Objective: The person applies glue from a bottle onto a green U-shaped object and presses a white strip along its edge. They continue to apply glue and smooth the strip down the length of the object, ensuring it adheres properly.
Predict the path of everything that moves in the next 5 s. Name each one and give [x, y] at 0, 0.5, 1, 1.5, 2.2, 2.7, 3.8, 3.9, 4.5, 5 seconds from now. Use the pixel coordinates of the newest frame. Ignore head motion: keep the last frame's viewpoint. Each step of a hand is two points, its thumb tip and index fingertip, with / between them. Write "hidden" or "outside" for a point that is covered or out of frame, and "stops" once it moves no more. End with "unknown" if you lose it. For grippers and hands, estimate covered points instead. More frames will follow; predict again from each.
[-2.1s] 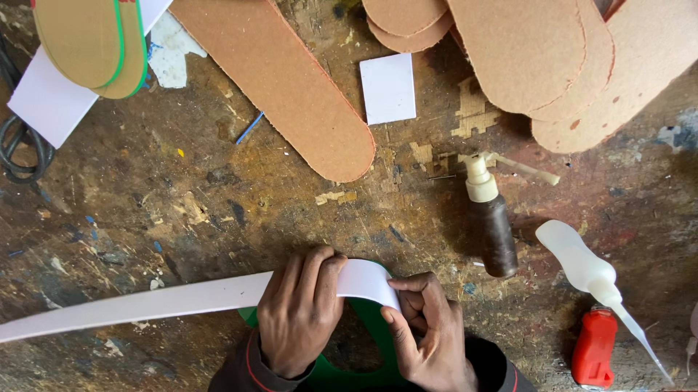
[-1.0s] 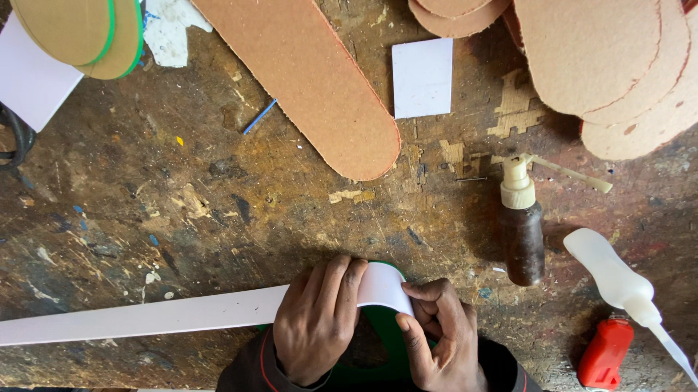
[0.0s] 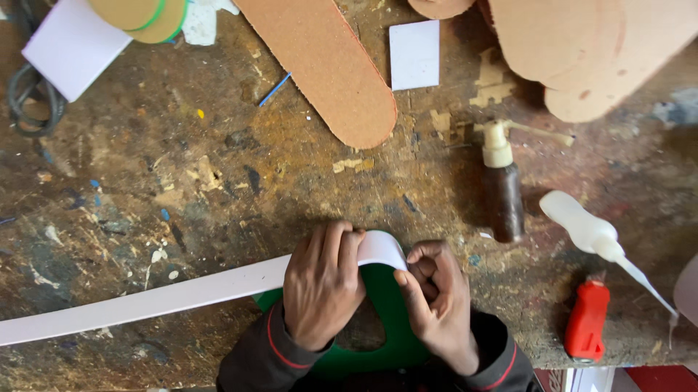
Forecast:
green U-shaped letter: [395, 321] [402, 352] [404, 343] [394, 357] [399, 360] [404, 348] [406, 331] [408, 334] [408, 339] [409, 351]
long white strip: [229, 284] [212, 307] [186, 303] [179, 319] [179, 319] [179, 318] [174, 302] [170, 309] [171, 317] [179, 334]
white glue bottle with long nozzle: [581, 226] [581, 226] [485, 337] [413, 320] [401, 315] [476, 332] [445, 168] stops
brown spray bottle: [503, 191] [503, 191] [503, 191] [503, 191] [503, 191] [503, 191] [458, 276] [444, 264] [462, 250] [593, 159]
left hand: [359, 236]/[355, 246] [347, 241]/[347, 249] [343, 239]/[347, 230] [342, 249]/[349, 238] [344, 247]/[348, 236] [341, 248]/[348, 241] [342, 239]/[349, 224] [342, 244]/[349, 229] [339, 248]/[346, 228] [341, 242]/[346, 227]
right hand: [400, 273]/[409, 269] [523, 281]/[534, 293] [473, 356]/[519, 345] [391, 321]/[423, 324] [380, 324]/[410, 324] [456, 362]/[506, 356] [415, 323]/[429, 313] [404, 307]/[428, 310] [423, 314]/[448, 282] [423, 324]/[428, 308]

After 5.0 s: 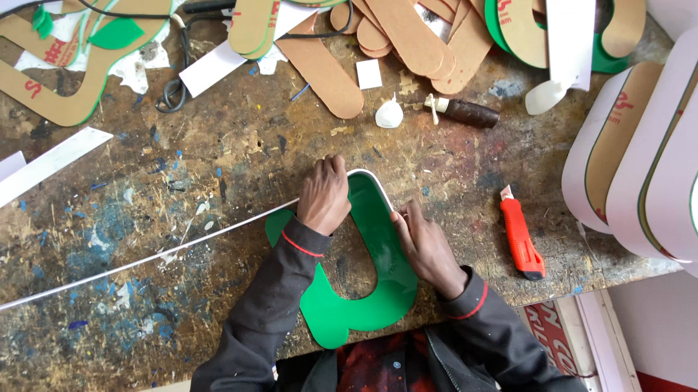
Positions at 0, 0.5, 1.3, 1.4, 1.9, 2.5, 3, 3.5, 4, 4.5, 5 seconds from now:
green U-shaped letter: [390, 268] [374, 257] [373, 251] [371, 255] [364, 256] [353, 232] [348, 215] [344, 208] [340, 205] stops
long white strip: [216, 234] [230, 179] [230, 183] [231, 188] [225, 198] [249, 178] [263, 179] [265, 186] [266, 192] [266, 197] [264, 200]
left hand: [335, 186]/[338, 168] [339, 173]/[347, 172] [320, 183]/[319, 170] [297, 197]/[293, 181] [271, 197]/[280, 180] [316, 175]/[323, 164] [328, 174]/[330, 164] [334, 185]/[329, 177] [334, 176]/[332, 172] [338, 177]/[335, 175] [339, 176]/[337, 175]
right hand: [394, 217]/[398, 221] [389, 223]/[386, 207] [384, 229]/[391, 199] [383, 229]/[390, 201] [380, 224]/[387, 199] [376, 210]/[373, 207] [372, 202]/[377, 203] [371, 180]/[365, 181] [367, 184]/[362, 182] [366, 185]/[363, 189] [365, 183]/[363, 189]

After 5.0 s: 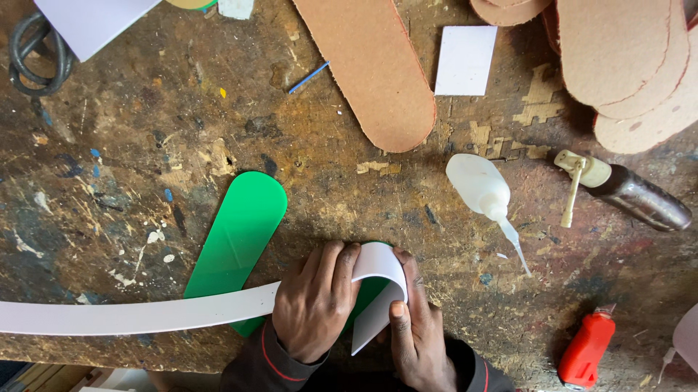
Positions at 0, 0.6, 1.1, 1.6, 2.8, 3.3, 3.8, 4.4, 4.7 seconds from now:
green U-shaped letter: [356, 310] [358, 303] [336, 346] [332, 345] [336, 336] [333, 341] [334, 338] [338, 328] [338, 328]
long white strip: [234, 306] [231, 309] [210, 332] [203, 321] [187, 320] [184, 329] [184, 329] stops
white glue bottle with long nozzle: [480, 187] [480, 187] [480, 187] [480, 187] [402, 350] [400, 350] [407, 367] [467, 242] [467, 242]
left hand: [358, 258]/[356, 248] [353, 259]/[356, 243] [352, 260]/[347, 273] [347, 264]/[348, 255] [348, 264]/[349, 250] [345, 269]/[348, 260] [343, 267]/[348, 261] [348, 259]/[348, 246] [347, 259]/[347, 250]
right hand: [398, 302]/[392, 252] [397, 305]/[392, 253] [392, 319]/[409, 253] [447, 207]/[528, 169] [384, 344]/[410, 340] [379, 345]/[403, 344] [388, 367]/[413, 366] [465, 261]/[525, 253] [590, 223]/[650, 205]

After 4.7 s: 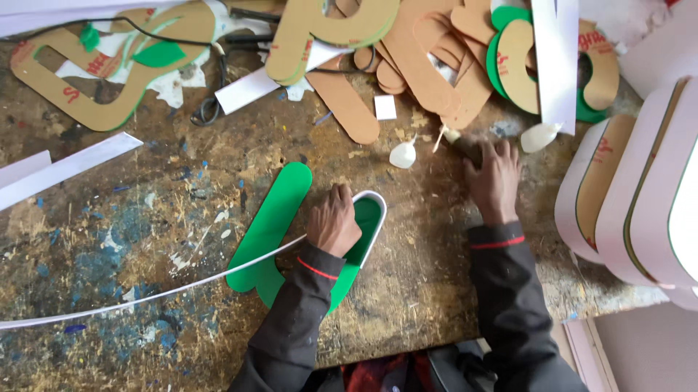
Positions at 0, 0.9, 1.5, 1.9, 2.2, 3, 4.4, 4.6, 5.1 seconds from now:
green U-shaped letter: [346, 278] [345, 277] [347, 274] [347, 276] [349, 276] [347, 275] [277, 247] [269, 238] [269, 219]
long white strip: [229, 271] [213, 280] [216, 280] [216, 280] [220, 278] [229, 275] [273, 245] [276, 246] [282, 233]
brown spray bottle: [469, 148] [406, 213] [402, 211] [416, 213] [413, 212] [456, 180] stops
right hand: [465, 163]/[480, 145] [391, 204]/[399, 217] [379, 208]/[392, 214] [396, 207]/[407, 214] [393, 210]/[405, 207] [372, 241]/[376, 241] [381, 254]/[362, 262] [383, 261]/[366, 263] [383, 222]/[395, 215]

